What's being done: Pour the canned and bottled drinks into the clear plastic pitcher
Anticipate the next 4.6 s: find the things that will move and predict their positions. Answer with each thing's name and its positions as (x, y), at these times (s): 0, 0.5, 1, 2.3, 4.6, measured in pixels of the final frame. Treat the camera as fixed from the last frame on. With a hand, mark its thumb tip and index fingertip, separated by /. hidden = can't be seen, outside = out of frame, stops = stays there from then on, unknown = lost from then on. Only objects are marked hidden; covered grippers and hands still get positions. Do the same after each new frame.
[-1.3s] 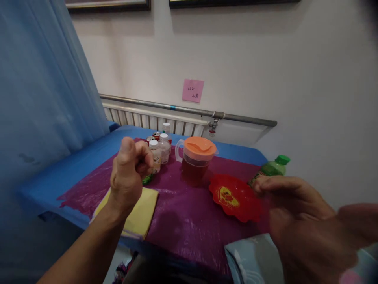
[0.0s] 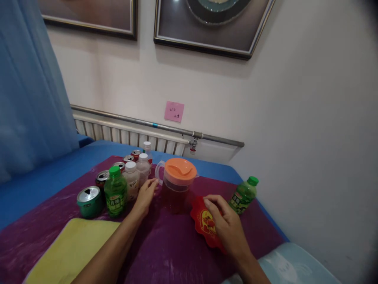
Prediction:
green plastic tea bottle: (243, 196) (243, 196) (244, 196) (228, 237) (238, 193)
green bottle cap: (253, 181) (253, 181) (253, 181) (161, 260) (161, 260)
left hand: (159, 179)/(159, 181) (157, 186)/(157, 187) (160, 188)/(158, 188) (160, 243)/(163, 223) (195, 222)/(190, 226)
right hand: (206, 199)/(203, 203) (220, 192)/(222, 191) (236, 195)/(244, 191) (223, 242)/(228, 218) (229, 198)/(231, 191)

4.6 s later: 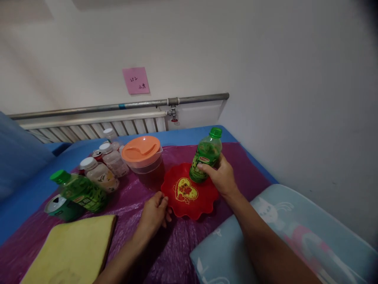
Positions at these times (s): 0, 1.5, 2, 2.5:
green plastic tea bottle: (206, 156) (186, 174) (185, 173) (183, 174)
clear pitcher with orange lid: (146, 163) (148, 164) (144, 165) (139, 166)
left hand: (172, 195)/(168, 201) (143, 160)/(144, 158) unknown
right hand: (199, 163)/(205, 154) (184, 182)/(183, 164) (185, 184)/(182, 167) (185, 187)/(180, 171)

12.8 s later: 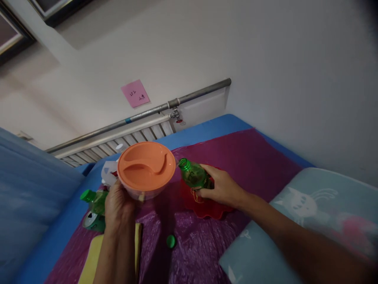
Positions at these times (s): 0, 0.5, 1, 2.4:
green plastic tea bottle: (196, 176) (201, 170) (200, 170) (195, 178)
clear pitcher with orange lid: (147, 173) (150, 173) (145, 175) (140, 175)
green bottle cap: (171, 241) (171, 241) (171, 241) (178, 168)
left hand: (132, 170)/(126, 162) (144, 177)/(140, 167) (142, 178)/(143, 171) (185, 172)/(179, 164)
right hand: (199, 189)/(192, 170) (203, 182)/(198, 162) (201, 183)/(198, 163) (200, 189)/(192, 171)

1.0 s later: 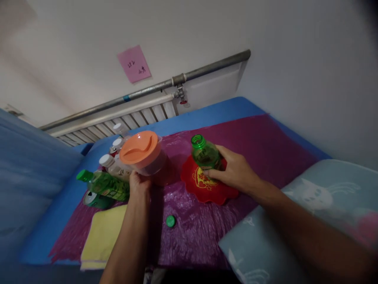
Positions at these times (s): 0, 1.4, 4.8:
green plastic tea bottle: (207, 155) (201, 164) (246, 106)
green bottle cap: (171, 221) (185, 153) (253, 81)
left hand: (143, 161)/(144, 154) (193, 157)/(186, 149) (166, 225)/(170, 219)
right hand: (206, 169)/(204, 148) (205, 175)/(197, 156) (231, 145)/(231, 139)

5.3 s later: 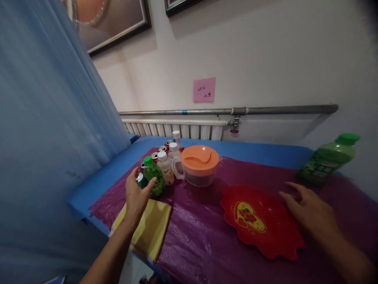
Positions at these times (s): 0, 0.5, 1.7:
green plastic tea bottle: (154, 177) (152, 178) (246, 194)
green bottle cap: (148, 161) (141, 160) (202, 212)
left hand: (154, 176)/(139, 167) (154, 172)/(141, 166) (207, 218)/(207, 209)

